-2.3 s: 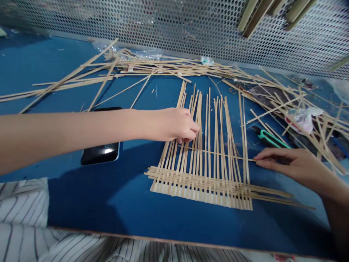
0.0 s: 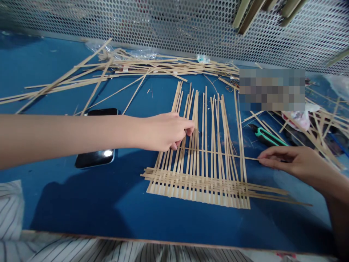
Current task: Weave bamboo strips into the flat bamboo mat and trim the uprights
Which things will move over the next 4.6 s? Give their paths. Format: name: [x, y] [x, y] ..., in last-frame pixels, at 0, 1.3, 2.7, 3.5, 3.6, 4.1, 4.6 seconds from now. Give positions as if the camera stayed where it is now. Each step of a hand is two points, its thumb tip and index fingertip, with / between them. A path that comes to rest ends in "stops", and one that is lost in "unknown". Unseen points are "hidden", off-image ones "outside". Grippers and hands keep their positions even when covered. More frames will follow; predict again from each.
thin bamboo weaving strip: [217, 152] [214, 153] [211, 152] [211, 152] [207, 151] [210, 152] [202, 159]
right hand: [257, 162]/[258, 162] [255, 162]/[253, 161] [249, 159]/[250, 161] [258, 164]/[258, 163] [255, 164]/[255, 164] [232, 173]/[235, 146] [203, 208]/[211, 156]

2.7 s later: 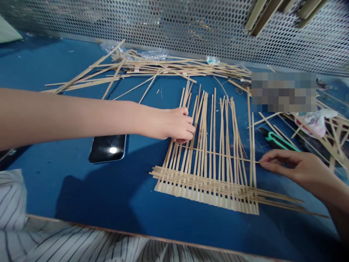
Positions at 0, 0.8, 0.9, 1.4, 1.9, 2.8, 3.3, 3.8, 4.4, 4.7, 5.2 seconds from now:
thin bamboo weaving strip: [219, 154] [219, 154] [214, 153] [219, 154] [210, 160] [208, 167] [207, 170] [196, 169] [197, 172] [200, 171] [204, 172]
partly woven bamboo mat: [208, 171] [208, 171] [208, 171] [208, 171] [204, 169] [203, 170] [203, 170] [197, 170] [198, 170] [199, 171] [203, 171]
left hand: [176, 129]/[177, 143] [176, 130]/[179, 138] [175, 132]/[173, 136] [186, 160]/[183, 142] [186, 208]/[188, 154] [191, 211]/[184, 167] [185, 213]/[184, 171] [169, 199]/[162, 162] [167, 195]/[164, 166] [181, 206]/[178, 168] [188, 202]/[184, 171]
right hand: [260, 163]/[260, 165] [268, 169]/[268, 168] [265, 169]/[265, 169] [242, 176]/[246, 149] [210, 210]/[219, 158] [209, 209]/[216, 171] [209, 209]/[213, 174] [182, 213]/[193, 168] [183, 199]/[192, 180] [199, 203]/[208, 162] [212, 199]/[214, 174]

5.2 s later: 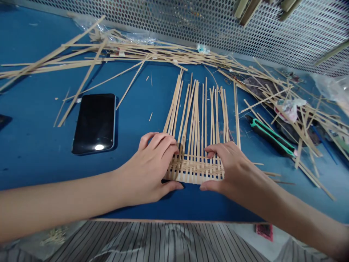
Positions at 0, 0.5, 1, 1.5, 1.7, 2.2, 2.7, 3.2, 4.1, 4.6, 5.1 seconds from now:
thin bamboo weaving strip: [196, 157] [196, 158] [196, 158] [196, 159] [195, 159] [200, 159] [199, 157] [196, 156] [202, 159] [203, 159] [204, 161]
left hand: [182, 186]/[178, 157] [182, 184]/[177, 159] [182, 185]/[174, 156] [182, 183]/[173, 160] [180, 183]/[175, 158] [207, 190]/[205, 158] [216, 191]/[214, 160] [230, 191]/[224, 160] [214, 192]/[208, 159] [209, 190]/[202, 163] [202, 189]/[199, 160]
right hand: [204, 181]/[206, 158] [204, 183]/[206, 159] [205, 187]/[205, 157] [206, 183]/[205, 160] [206, 190]/[206, 156] [225, 190]/[226, 150] [232, 190]/[237, 152] [241, 187]/[244, 161] [221, 192]/[224, 166] [218, 190]/[225, 172] [220, 193]/[225, 167]

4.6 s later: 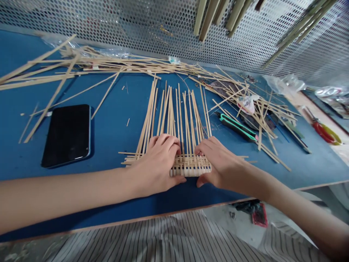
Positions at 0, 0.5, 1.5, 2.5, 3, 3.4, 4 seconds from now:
thin bamboo weaving strip: [181, 155] [182, 157] [171, 156] [175, 156] [175, 156] [181, 156] [181, 156]
left hand: [187, 181]/[178, 158] [180, 181]/[175, 155] [145, 178]/[136, 160] [170, 179]/[164, 160] [172, 182]/[168, 155] [188, 178]/[181, 157] [194, 178]/[188, 153]
right hand: [195, 180]/[198, 162] [197, 182]/[198, 158] [164, 181]/[165, 159] [178, 177]/[175, 155] [180, 186]/[180, 151] [192, 177]/[188, 151] [205, 182]/[202, 142]

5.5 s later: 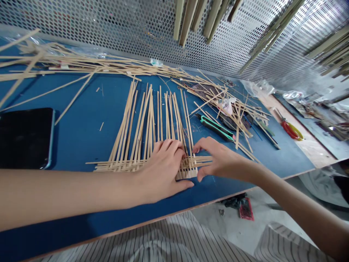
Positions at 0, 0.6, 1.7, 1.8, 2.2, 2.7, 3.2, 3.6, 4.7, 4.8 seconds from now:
left hand: [192, 180]/[183, 160] [186, 186]/[177, 159] [175, 189]/[172, 159] [163, 190]/[164, 159] [112, 207]/[121, 170] [113, 199]/[119, 170] [130, 188]/[126, 164] [131, 187]/[126, 168] [91, 211]/[106, 173] [91, 214]/[104, 172]
right hand: [194, 174]/[195, 156] [188, 191]/[187, 160] [201, 164]/[199, 149] [207, 153]/[205, 148] [193, 157]/[201, 161] [190, 148]/[193, 144] [141, 189]/[136, 164] [143, 183]/[135, 169] [182, 146]/[182, 136] [184, 148]/[183, 139]

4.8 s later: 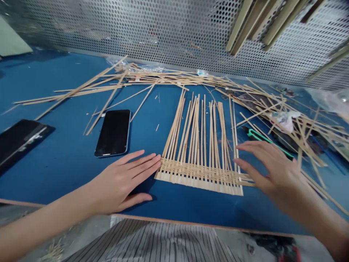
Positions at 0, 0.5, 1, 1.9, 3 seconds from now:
left hand: [150, 195]/[164, 164] [178, 211]/[192, 173] [170, 208]/[186, 172] [170, 207]/[184, 171] [144, 95]/[142, 90]
right hand: [236, 161]/[234, 150] [205, 192]/[199, 168] [220, 185]/[213, 167] [213, 195]/[204, 174] [203, 161]/[187, 155]

